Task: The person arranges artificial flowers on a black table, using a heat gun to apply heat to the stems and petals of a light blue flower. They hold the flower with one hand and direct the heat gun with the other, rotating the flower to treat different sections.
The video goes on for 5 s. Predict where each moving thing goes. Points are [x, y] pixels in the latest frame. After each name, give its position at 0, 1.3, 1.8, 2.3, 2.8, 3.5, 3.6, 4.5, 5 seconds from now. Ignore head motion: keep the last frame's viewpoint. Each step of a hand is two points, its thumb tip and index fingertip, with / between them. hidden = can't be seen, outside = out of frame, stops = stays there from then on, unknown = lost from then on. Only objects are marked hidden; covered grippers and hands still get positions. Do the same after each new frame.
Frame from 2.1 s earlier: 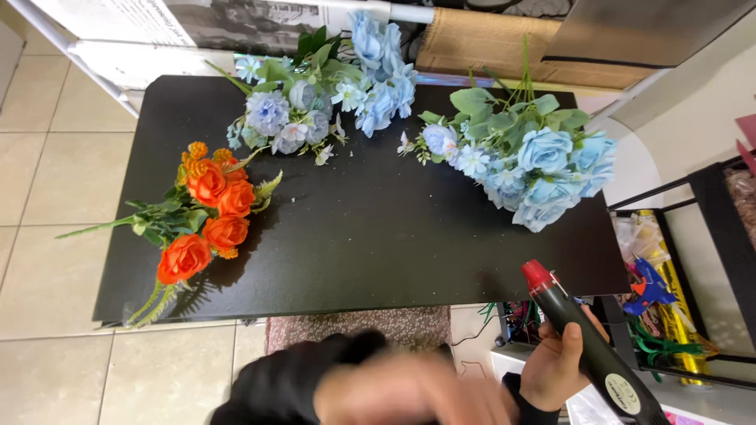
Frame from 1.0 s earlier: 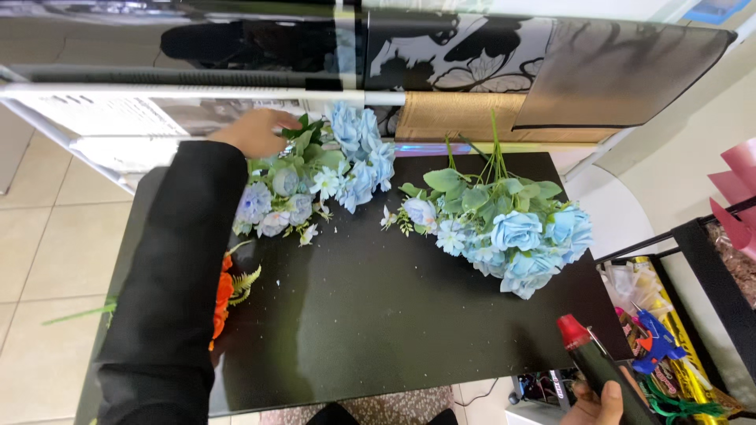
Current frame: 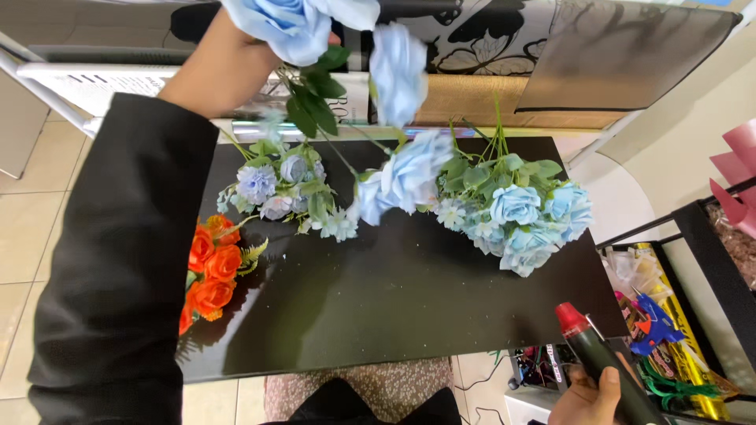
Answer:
black heat gun with red nozzle: [602, 364] hidden hidden [614, 365] [631, 396] [631, 409] [631, 407] [629, 407] [619, 411]
light blue rose bunch with dark leaves: [348, 100] [414, 287] [414, 287] [414, 287] [414, 287] [414, 287] [414, 287] [414, 289] [352, 214]
small light blue flower sprig: hidden [303, 128] [313, 122] [337, 121] [357, 326] [408, 280] [332, 95] [408, 158] [426, 74]
left hand: [319, 34]/[334, 28] [301, 108]/[296, 97] [319, 125]/[311, 113] [325, 130]/[330, 124] [351, 370]/[360, 341] [331, 228]/[346, 231] [282, 190]/[301, 191] [322, 229]/[324, 232] [356, 107]/[337, 114]

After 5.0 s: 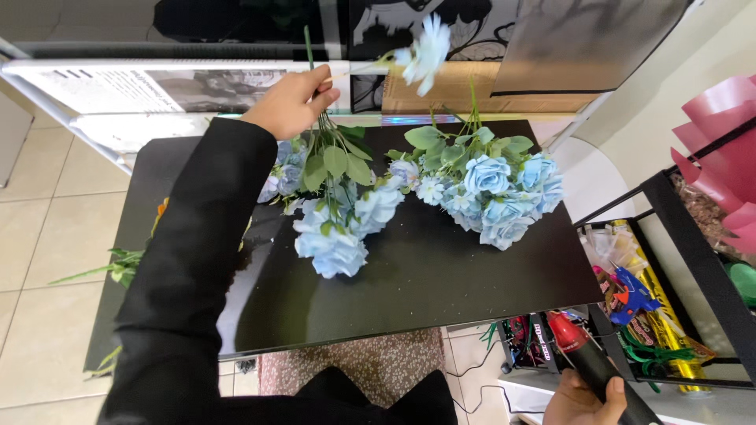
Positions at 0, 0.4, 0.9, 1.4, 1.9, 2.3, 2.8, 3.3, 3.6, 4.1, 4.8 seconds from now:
black heat gun with red nozzle: [599, 372] [600, 357] [523, 285] [508, 273] [504, 279] [504, 282] [509, 283] [499, 259] [500, 264] [497, 274] [497, 277]
light blue rose bunch with dark leaves: [338, 195] [325, 187] [318, 188] stops
small light blue flower sprig: [402, 57] [382, 84] [382, 201] [323, 260] [305, 255] [303, 253] [338, 258] [345, 263] [347, 263] [341, 260] [330, 261]
left hand: [336, 91]/[318, 98] [325, 116]/[308, 110] [299, 271]/[289, 267] [286, 323]/[314, 320] [299, 320]/[317, 311] [310, 320]/[326, 310] [334, 325]/[348, 311] [337, 331]/[352, 314] [340, 330]/[353, 314] [333, 328]/[346, 312] [353, 331]/[360, 314]
right hand: [617, 382]/[612, 370] [600, 347]/[592, 339] [507, 270]/[513, 280] [497, 261]/[568, 275] [499, 268]/[542, 255] [509, 279]/[543, 254] [522, 306]/[517, 269] [495, 275]/[506, 246] [495, 282]/[508, 247] [489, 291]/[504, 252] [385, 364]/[384, 326]

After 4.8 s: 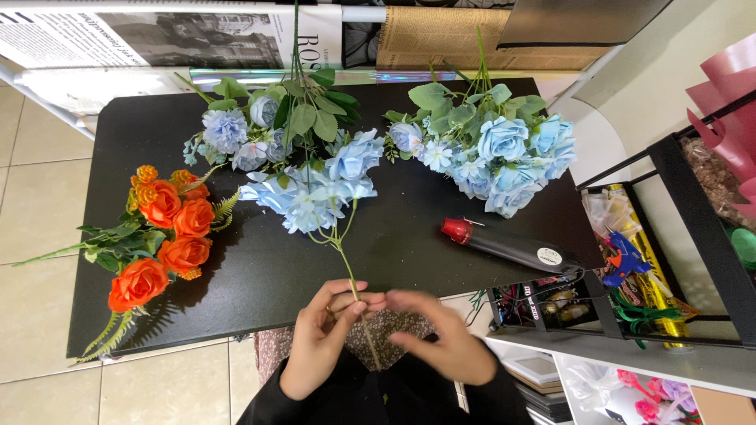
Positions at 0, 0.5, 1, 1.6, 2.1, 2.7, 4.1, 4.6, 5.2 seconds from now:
black heat gun with red nozzle: [510, 247] [510, 247] [510, 247] [510, 247] [510, 247] [510, 247] [480, 335] [481, 363] [500, 356]
small light blue flower sprig: [331, 234] [329, 231] [339, 240] [342, 251] [359, 272] [343, 250] [358, 247] [348, 308] [342, 324]
left hand: [359, 307]/[365, 289] [349, 287]/[354, 269] [362, 296]/[361, 283] [341, 277]/[349, 267] [358, 299]/[357, 287] [348, 295]/[363, 295] [354, 293]/[368, 289] [347, 348]/[361, 346] [348, 350]/[358, 340]
right hand: [392, 338]/[390, 300] [364, 337]/[353, 335] [369, 335]/[362, 332] [367, 338]/[356, 334] [362, 341]/[349, 350] [374, 351]/[366, 337] [480, 397]/[481, 312] outside/[483, 350] [496, 405]/[475, 343]

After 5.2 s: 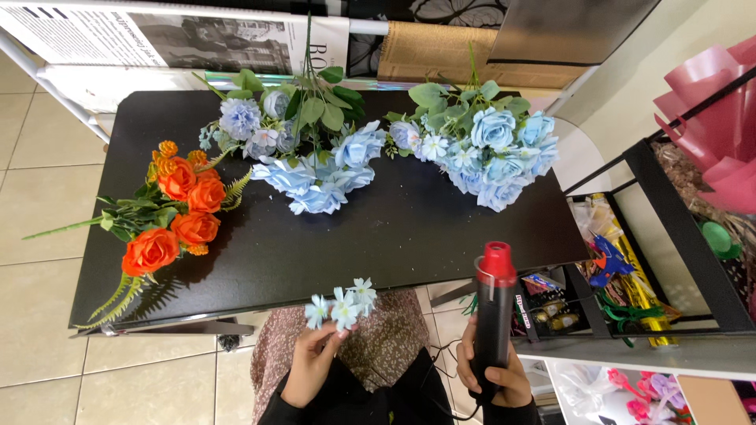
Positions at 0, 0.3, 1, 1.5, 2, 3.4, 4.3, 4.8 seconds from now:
black heat gun with red nozzle: [493, 321] [515, 308] [523, 289] [526, 281] [522, 277] [520, 278] [497, 244] [434, 206]
small light blue flower sprig: [340, 309] [339, 316] [322, 313] [317, 310] [319, 307] [326, 300] [349, 223] [330, 196]
left hand: [345, 335]/[355, 326] [354, 335]/[358, 325] [340, 316]/[349, 313] [338, 320]/[343, 313] [338, 321]/[338, 311] [339, 324]/[342, 319] [328, 275]/[346, 260] [327, 240]/[343, 232]
right hand: [490, 372]/[469, 319] [493, 347]/[492, 313] [490, 296]/[504, 282] [489, 295]/[499, 275] [487, 293]/[498, 273] [486, 294]/[499, 270] [494, 306]/[491, 258] [445, 278]/[430, 203]

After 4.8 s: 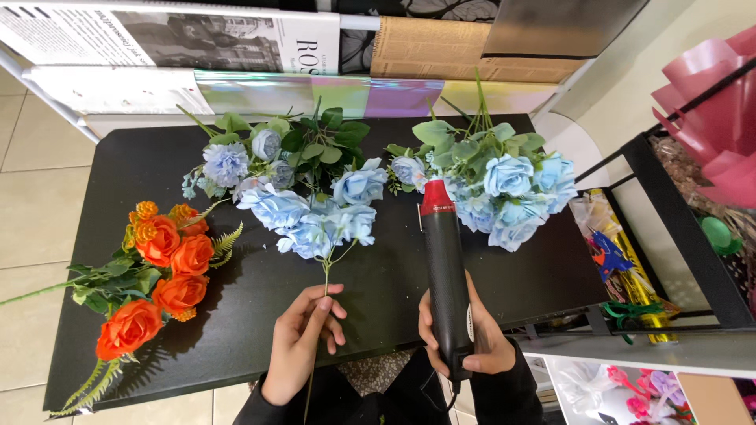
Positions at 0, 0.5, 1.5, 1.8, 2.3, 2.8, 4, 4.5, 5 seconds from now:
black heat gun with red nozzle: [448, 281] [472, 302] [521, 413] outside outside outside [535, 373] [462, 363] [448, 394]
small light blue flower sprig: [328, 250] [341, 251] [361, 318] [352, 359] [346, 420] [338, 352] [347, 284] [338, 280] [342, 290]
left hand: [326, 301]/[343, 289] [328, 304]/[347, 288] [331, 356]/[342, 349] [317, 367]/[330, 374] [316, 389]/[333, 392] [299, 362]/[307, 364] [317, 342]/[329, 332] [328, 340]/[337, 327] [339, 343]/[346, 333]
right hand: [461, 359]/[440, 265] [480, 384]/[469, 286] outside/[524, 381] outside/[530, 399] outside/[538, 412] outside/[537, 398] outside/[543, 344] [480, 405]/[466, 355] outside/[422, 369]

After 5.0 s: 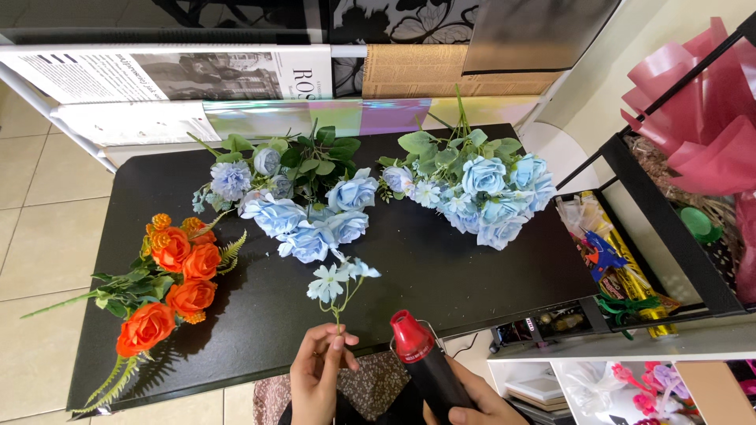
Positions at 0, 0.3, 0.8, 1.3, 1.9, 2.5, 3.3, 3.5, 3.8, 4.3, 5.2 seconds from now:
black heat gun with red nozzle: [437, 378] [427, 373] [426, 363] [428, 386] [431, 383] [427, 380] [431, 377] [427, 377] [427, 378] [431, 377] [424, 377]
small light blue flower sprig: [339, 290] [335, 280] [337, 289] [334, 293] [336, 300] [336, 300] [337, 299] [338, 299] [339, 297] [339, 296] [324, 285]
right hand: [452, 409]/[415, 358] [434, 392]/[407, 347] [428, 378]/[411, 337] [427, 390]/[404, 350] [433, 384]/[402, 363] [429, 381]/[401, 346] [433, 380]/[404, 349] [431, 381]/[404, 346] [431, 384]/[405, 344] [433, 381]/[404, 344] [426, 378]/[399, 346]

